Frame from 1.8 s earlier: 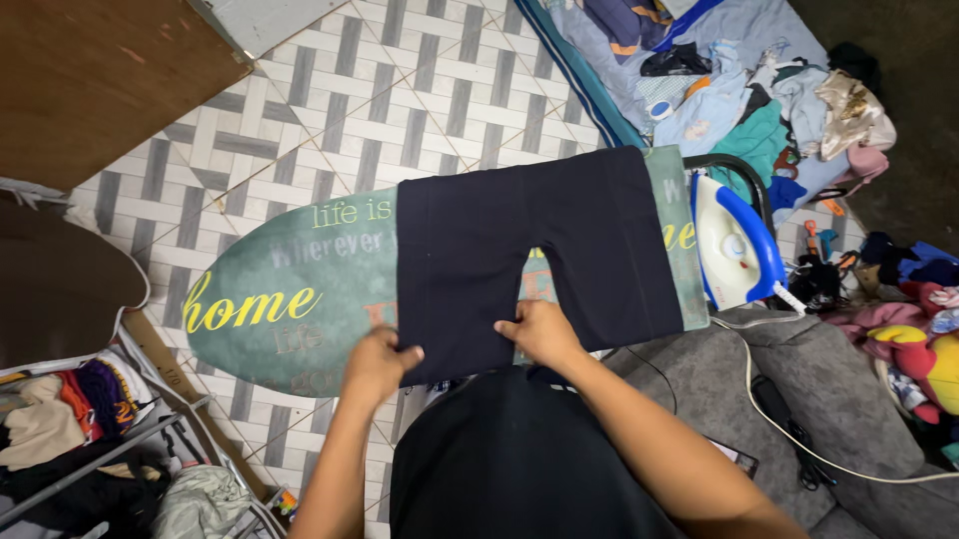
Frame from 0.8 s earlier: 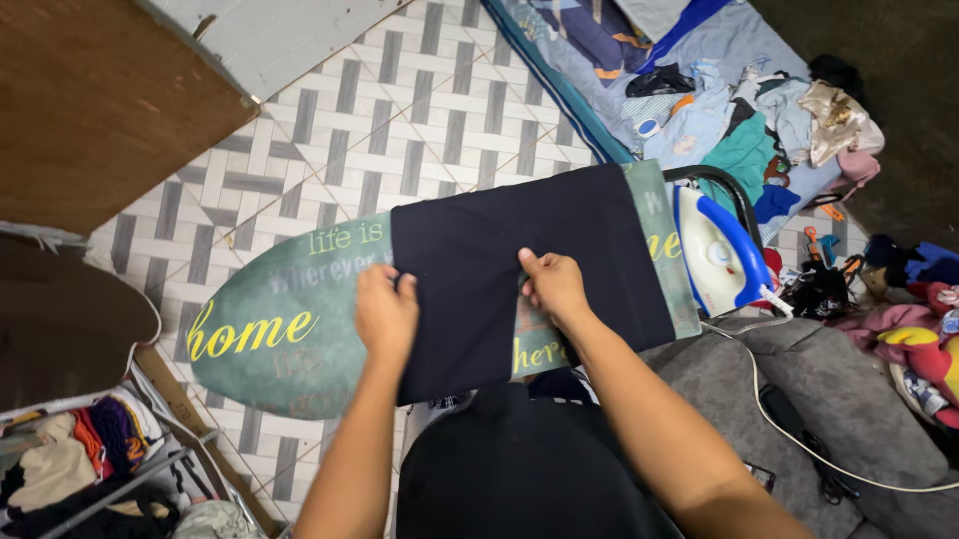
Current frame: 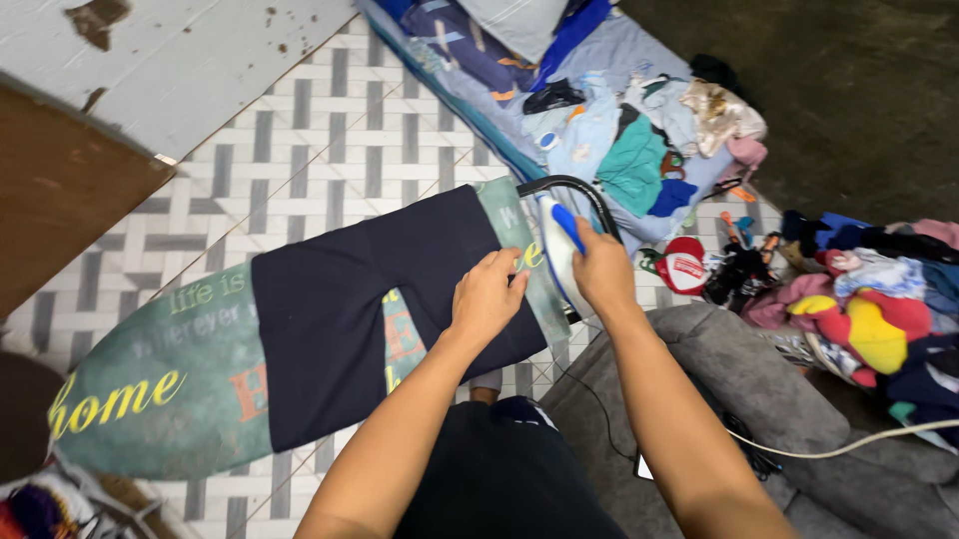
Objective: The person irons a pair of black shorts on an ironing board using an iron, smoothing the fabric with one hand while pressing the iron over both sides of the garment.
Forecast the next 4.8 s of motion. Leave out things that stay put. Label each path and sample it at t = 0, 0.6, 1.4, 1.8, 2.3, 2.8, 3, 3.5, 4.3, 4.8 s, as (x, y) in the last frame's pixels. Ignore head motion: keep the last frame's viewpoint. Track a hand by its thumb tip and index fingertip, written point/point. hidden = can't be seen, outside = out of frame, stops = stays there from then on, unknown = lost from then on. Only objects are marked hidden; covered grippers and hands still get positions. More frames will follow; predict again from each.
black shorts: (390, 280) (370, 277) (374, 276) (352, 276) (328, 266) (321, 273) (272, 275) (275, 284) (283, 279) (211, 256)
blue and white iron: (563, 252) (446, 338) (328, 349) (310, 313) (332, 399) (364, 378) (371, 391) (305, 401) (258, 346) (350, 372)
left hand: (524, 274)/(517, 254) (384, 365)/(386, 364) (263, 268)/(263, 281) (261, 250)/(259, 258) (265, 246)/(268, 253) (263, 303)/(262, 308) (266, 292)/(262, 288) (356, 286)/(361, 282) (281, 238)/(263, 249) (314, 311)/(295, 298)
right hand: (575, 252)/(577, 215) (451, 342)/(466, 287) (331, 361)/(350, 308) (317, 320)/(342, 269) (343, 426)/(350, 367) (371, 391)/(401, 345) (375, 411)/(394, 355) (314, 428)/(328, 370) (272, 352)/(292, 298) (352, 378)/(395, 336)

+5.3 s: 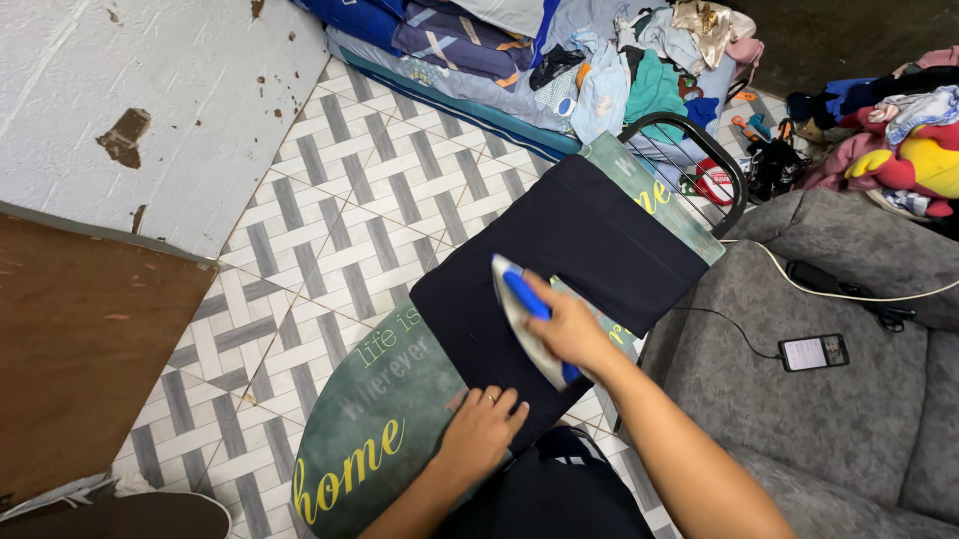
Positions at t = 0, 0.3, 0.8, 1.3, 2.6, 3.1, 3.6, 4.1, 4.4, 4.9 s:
black shorts: (545, 264) (545, 264) (545, 264) (545, 264) (554, 270) (576, 315) (553, 299) (579, 278) stops
blue and white iron: (533, 317) (558, 324) (587, 304) (528, 292) (503, 302) (523, 282) (596, 288) (518, 298) (539, 315) (551, 317)
left hand: (511, 430)/(523, 403) (520, 440)/(524, 421) (554, 402)/(552, 361) (537, 451)/(549, 426) (505, 409)/(496, 414) (605, 405)/(587, 421) (593, 388)/(588, 384) (599, 363)/(591, 354) (635, 372)/(611, 356) (589, 425)/(553, 423)
right hand: (526, 323)/(523, 269) (550, 327)/(554, 277) (582, 318)/(580, 261) (517, 288)/(523, 242) (496, 306)/(476, 259) (535, 295)/(496, 254) (619, 299)/(565, 253) (548, 271)/(509, 304) (549, 289)/(531, 333) (556, 305)/(559, 336)

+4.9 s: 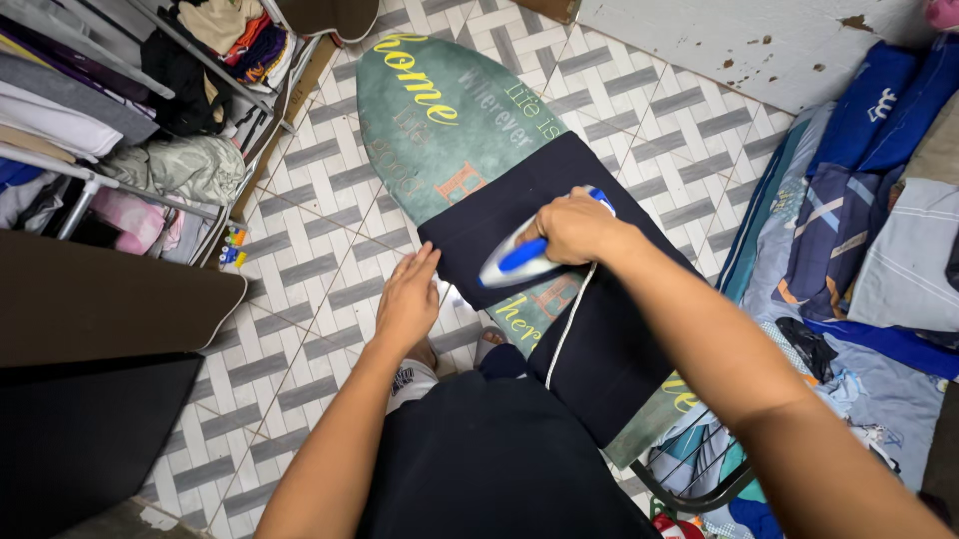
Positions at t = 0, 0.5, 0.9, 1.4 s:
black shorts: (587, 271) (587, 271) (548, 253) (572, 240)
blue and white iron: (539, 247) (530, 263) (573, 206) (439, 289)
left hand: (430, 285)/(435, 251) (421, 263)/(439, 229) (408, 232)/(403, 220) (418, 185)/(413, 187)
right hand: (552, 251)/(519, 256) (544, 272)/(512, 275) (561, 205)/(581, 167) (427, 295)/(459, 250)

